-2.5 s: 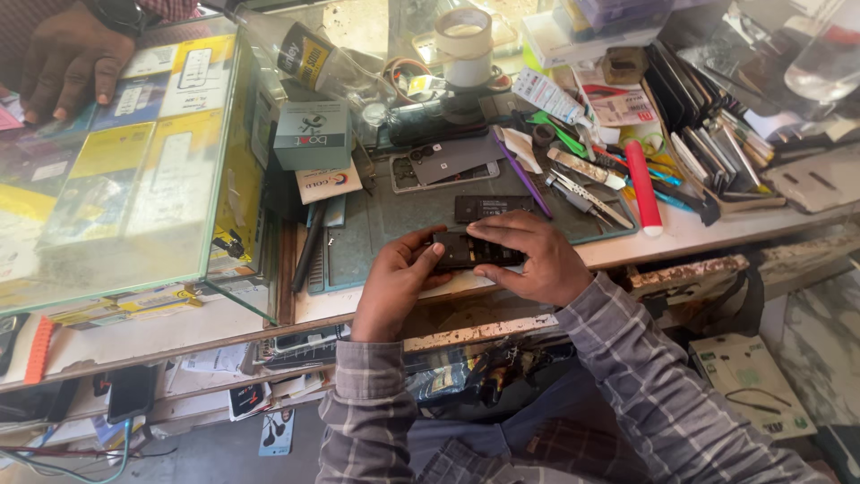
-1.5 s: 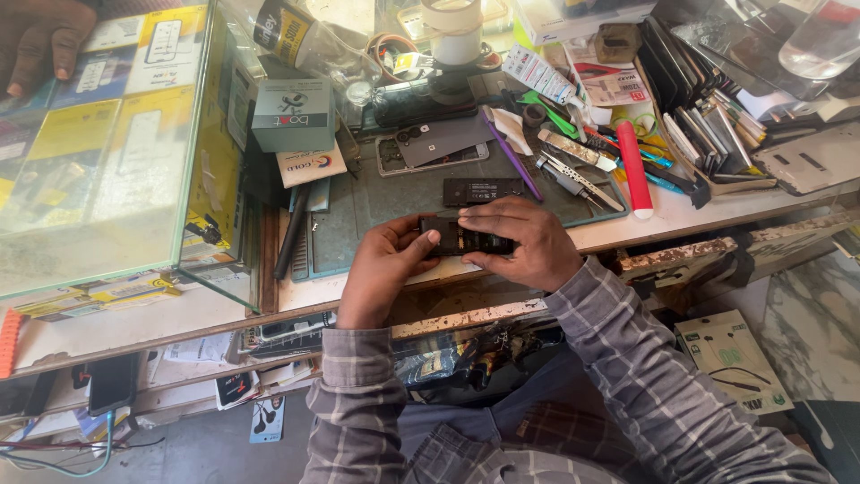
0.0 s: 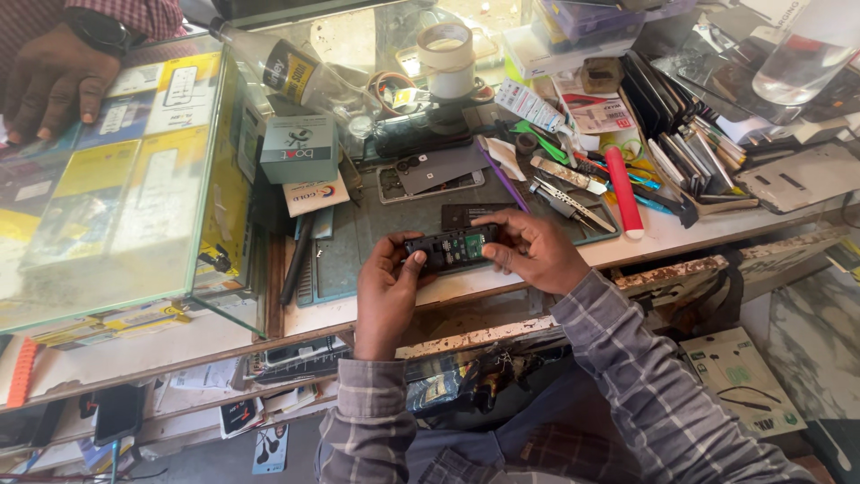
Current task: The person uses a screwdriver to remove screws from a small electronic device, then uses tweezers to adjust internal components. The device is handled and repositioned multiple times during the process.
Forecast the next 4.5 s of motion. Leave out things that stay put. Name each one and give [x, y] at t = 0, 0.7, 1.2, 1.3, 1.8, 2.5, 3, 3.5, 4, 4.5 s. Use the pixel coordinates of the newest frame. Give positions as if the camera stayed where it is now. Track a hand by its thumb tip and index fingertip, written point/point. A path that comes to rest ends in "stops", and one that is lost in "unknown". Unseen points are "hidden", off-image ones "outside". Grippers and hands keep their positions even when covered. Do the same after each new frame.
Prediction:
small black phone with open back: [453, 249] [456, 252] [451, 259] [451, 263] [446, 264] [446, 258] [444, 261] stops
left hand: [422, 252]/[420, 237] [439, 255]/[432, 246] [450, 262]/[430, 238] [448, 266]/[426, 237] [294, 385]/[284, 393] [437, 313]/[436, 298] [430, 277]/[427, 247] [432, 279]/[426, 253] [426, 272]/[420, 244] [422, 273]/[418, 238]
right hand: [486, 252]/[476, 229] [476, 278]/[468, 222] [468, 286]/[469, 231] [468, 288]/[467, 234] [461, 289]/[466, 237] [457, 283]/[471, 237] [455, 280]/[465, 239] [462, 279]/[465, 261] [463, 271]/[459, 251] [465, 269]/[459, 251]

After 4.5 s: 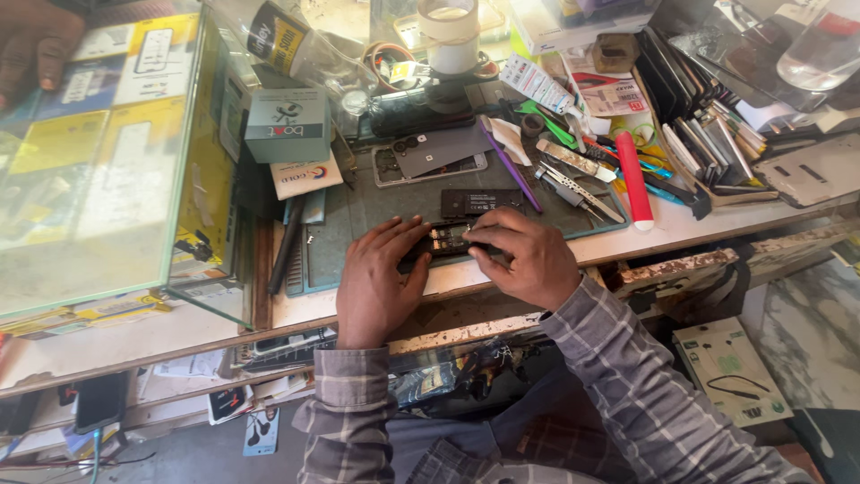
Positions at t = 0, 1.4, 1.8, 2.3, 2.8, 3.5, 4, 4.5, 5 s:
left hand: [427, 256]/[424, 219] [422, 236]/[410, 210] [427, 239]/[415, 216] [423, 239]/[412, 214] [423, 239]/[410, 215] [433, 239]/[396, 196] [321, 276]/[288, 177] [349, 266]/[314, 172] [409, 233]/[382, 189]
right hand: [473, 254]/[467, 234] [555, 95]/[597, 2] [605, 174]/[601, 167] [567, 201]/[569, 194] [560, 203]/[561, 197] [561, 201]/[563, 198] [664, 134]/[594, 102] [713, 123]/[623, 81] [705, 135]/[682, 110]

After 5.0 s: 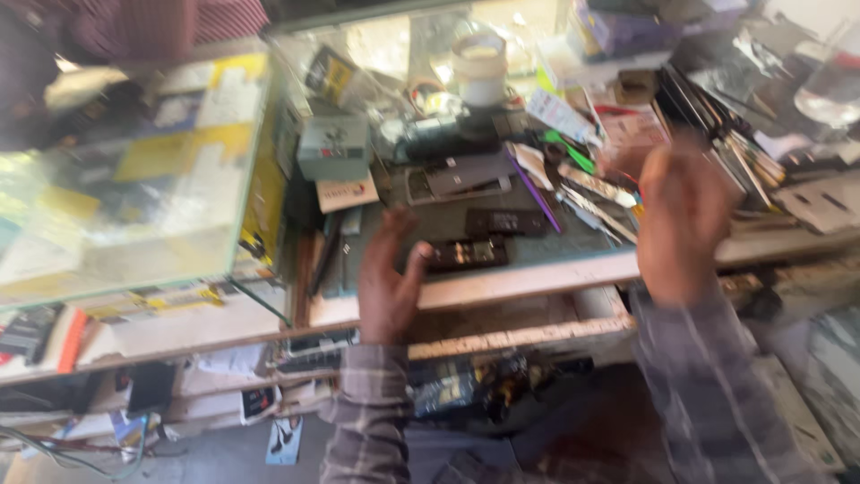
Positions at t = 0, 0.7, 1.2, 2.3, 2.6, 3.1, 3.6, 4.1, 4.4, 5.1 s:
silver precision screwdriver: [576, 209] [576, 209] hidden [581, 211] [576, 204] [576, 191] [557, 194] [561, 194] [564, 193] [517, 223]
left hand: [426, 245]/[405, 208] [439, 256]/[425, 233] [403, 271]/[367, 195] [448, 259]/[434, 239] [449, 260]/[435, 241] [451, 262]/[437, 240] [452, 263]/[437, 241] [451, 263]/[436, 241] [451, 260]/[439, 240] [484, 262]/[468, 248]
right hand: [665, 156]/[652, 139] [675, 467]/[649, 471] [617, 168]/[614, 96] [577, 224]/[581, 201] [574, 215]/[583, 204] [579, 188]/[581, 180] [555, 194]/[568, 163] [562, 190]/[576, 162] [569, 190]/[588, 160] [512, 234]/[534, 189]

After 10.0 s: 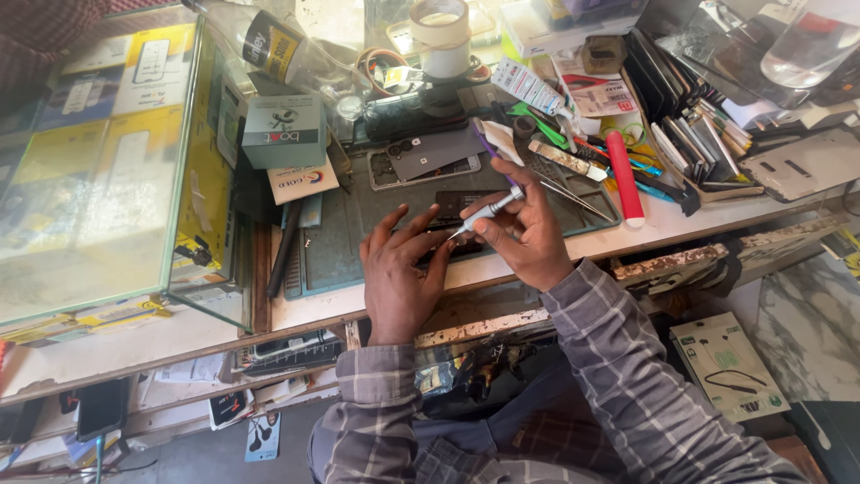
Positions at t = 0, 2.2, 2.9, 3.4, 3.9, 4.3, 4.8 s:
small black phone with open back: [447, 245] [439, 243] [437, 242] [413, 245] [412, 247] [403, 249] [397, 249]
silver precision screwdriver: [488, 212] hidden [496, 200] [422, 220] [414, 223] [402, 226] [387, 221]
left hand: [449, 246]/[446, 238] [421, 247]/[389, 211] [424, 256]/[396, 230] [424, 259]/[398, 224] [424, 257]/[399, 229] [421, 257]/[400, 235] [423, 256]/[394, 242]

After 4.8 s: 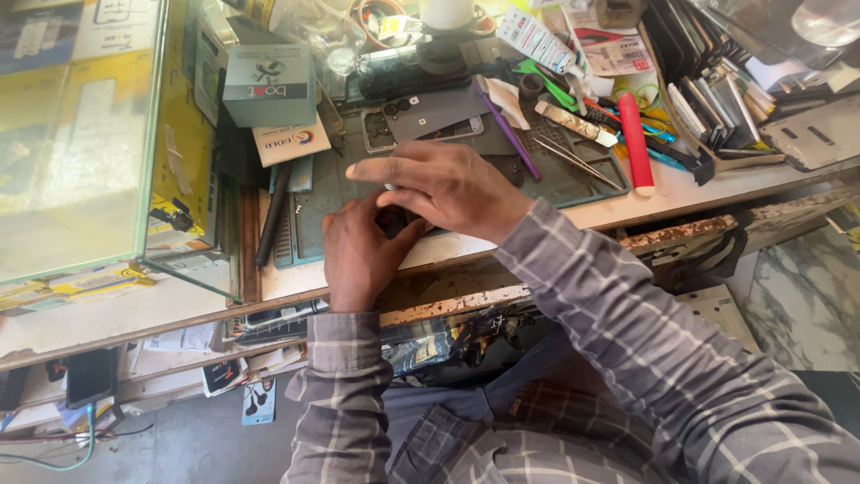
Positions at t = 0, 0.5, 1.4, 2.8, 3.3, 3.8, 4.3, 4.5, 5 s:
small black phone with open back: [399, 218] [400, 217] [416, 212] [451, 202] [458, 203] [455, 203] [454, 206] [454, 204] [442, 207]
silver precision screwdriver: [391, 186] [379, 179] [398, 169] [533, 103] [554, 125] [557, 121] [543, 139] [513, 157] [483, 184]
left hand: [427, 225]/[396, 209] [426, 224]/[395, 210] [428, 225]/[395, 201] [428, 217]/[407, 182] [437, 228]/[411, 183] [436, 227]/[408, 185] [434, 225]/[407, 191] [435, 225]/[407, 188] [445, 231]/[428, 217]
right hand: [386, 203]/[354, 164] [383, 200]/[348, 155] [389, 199]/[368, 152] [508, 123]/[538, 51] [533, 136]/[563, 77] [535, 134]/[567, 75] [533, 139]/[568, 87] [506, 158]/[536, 108] [471, 194]/[499, 157]

